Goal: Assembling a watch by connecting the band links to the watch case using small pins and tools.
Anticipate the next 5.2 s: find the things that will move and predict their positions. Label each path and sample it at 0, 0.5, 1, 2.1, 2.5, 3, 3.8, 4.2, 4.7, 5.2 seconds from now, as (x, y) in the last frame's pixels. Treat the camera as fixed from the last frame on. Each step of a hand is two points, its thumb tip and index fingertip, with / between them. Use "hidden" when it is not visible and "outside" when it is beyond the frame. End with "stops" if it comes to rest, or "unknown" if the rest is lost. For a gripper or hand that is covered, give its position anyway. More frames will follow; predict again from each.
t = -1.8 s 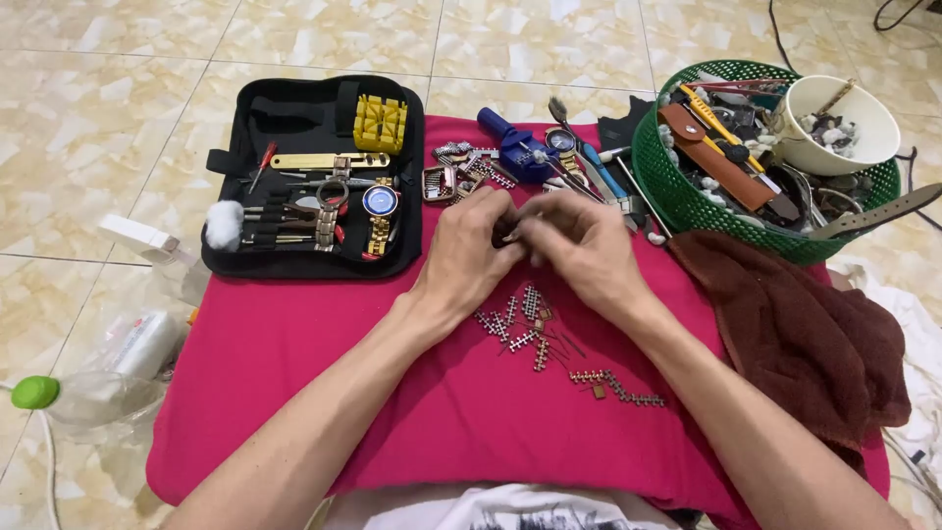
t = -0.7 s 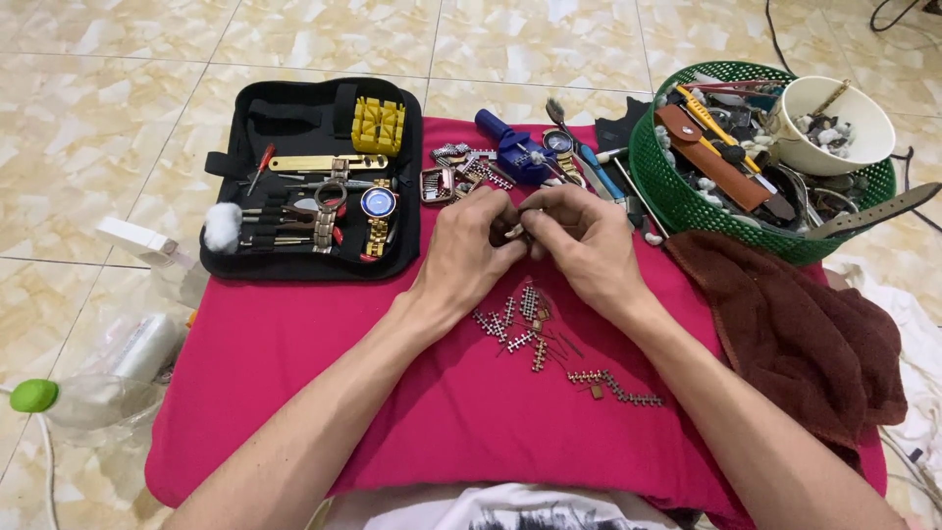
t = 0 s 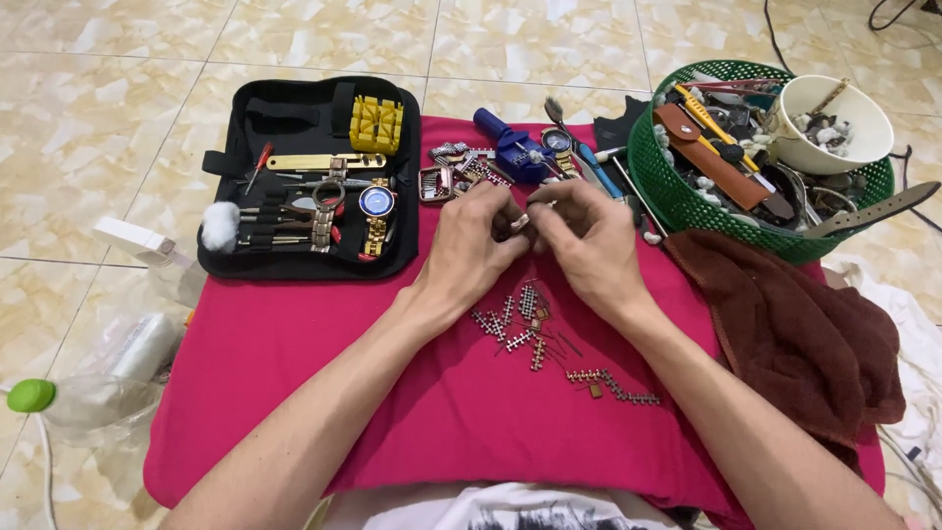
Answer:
right hand: (537, 209)/(529, 194) (545, 206)/(543, 190) (541, 214)/(543, 199) (547, 205)/(550, 191) (538, 220)/(544, 206) (535, 216)/(535, 232) (541, 207)/(535, 222) stops

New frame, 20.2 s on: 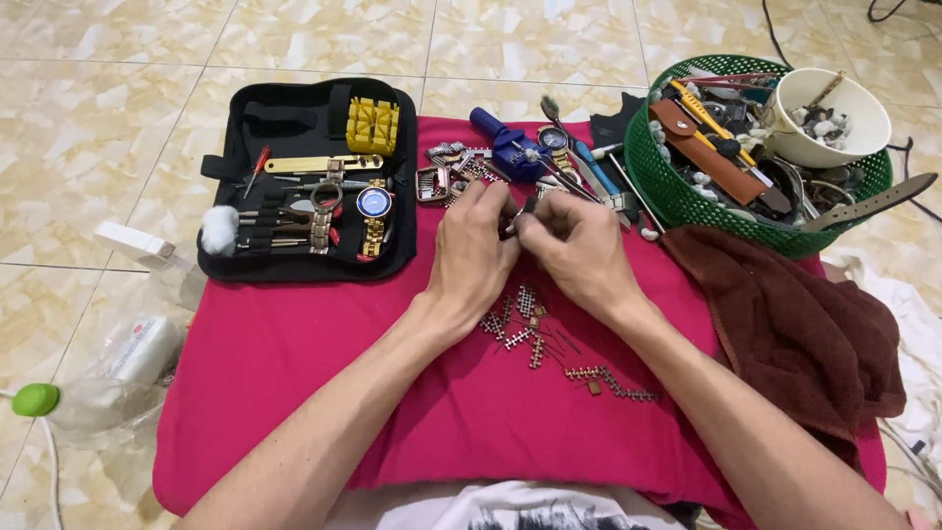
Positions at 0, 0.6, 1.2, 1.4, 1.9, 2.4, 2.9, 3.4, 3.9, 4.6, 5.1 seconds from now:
round metal watch case: (509, 225) (508, 226) (515, 223) (512, 224) (511, 225) (515, 224) (515, 223) (509, 209) (521, 209) (481, 193) (485, 205)
small dark sandpaper strip: (528, 206) (522, 210) (534, 195) (529, 201) (527, 204) (536, 193) (538, 191) (560, 180) (558, 183) (534, 234) (534, 234)
left hand: (515, 235)/(510, 218) (513, 234)/(512, 219) (524, 236)/(511, 219) (524, 230)/(509, 219) (523, 232)/(508, 219) (527, 234)/(509, 219) (526, 235)/(511, 218) (524, 217)/(509, 206) (539, 221)/(524, 203) (499, 199)/(489, 180) (500, 214)/(496, 195)
right hand: (527, 219)/(530, 232) (520, 230)/(521, 235) (529, 215)/(528, 221) (525, 218)/(525, 225) (524, 220)/(522, 226) (529, 209)/(526, 218) (532, 208)/(532, 216) (551, 193)/(552, 204) (549, 198)/(561, 196) (572, 191)/(583, 178) (581, 183)/(585, 181)

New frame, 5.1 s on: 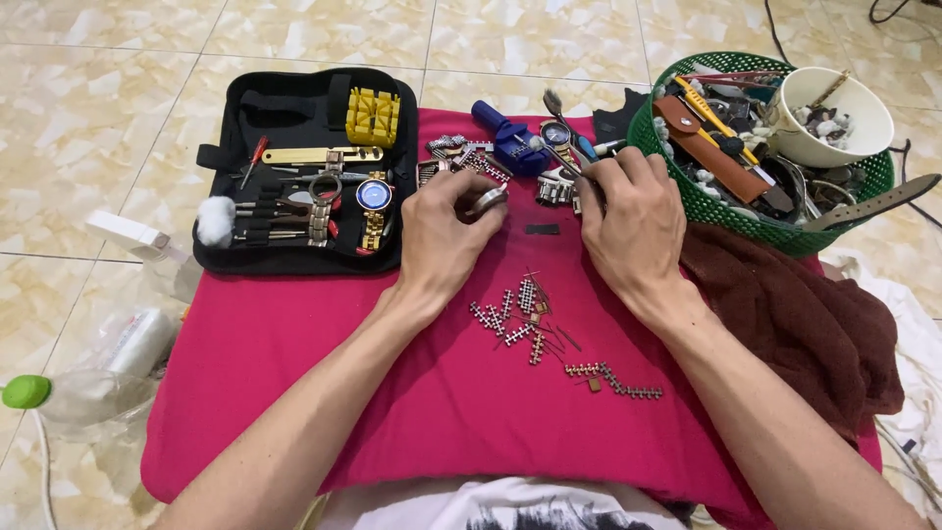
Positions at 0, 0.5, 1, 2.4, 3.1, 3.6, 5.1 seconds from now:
metal tweezers with cotton tip: (570, 168) (545, 201) (552, 201) (543, 212) (532, 220) stops
left hand: (502, 209)/(498, 189) (510, 210)/(503, 166) (512, 203)/(510, 172) (512, 205)/(502, 198) stops
right hand: (584, 179)/(588, 177) (560, 210)/(559, 208) (569, 210)/(570, 207) (550, 222)/(553, 221) (538, 231)/(543, 230) stops

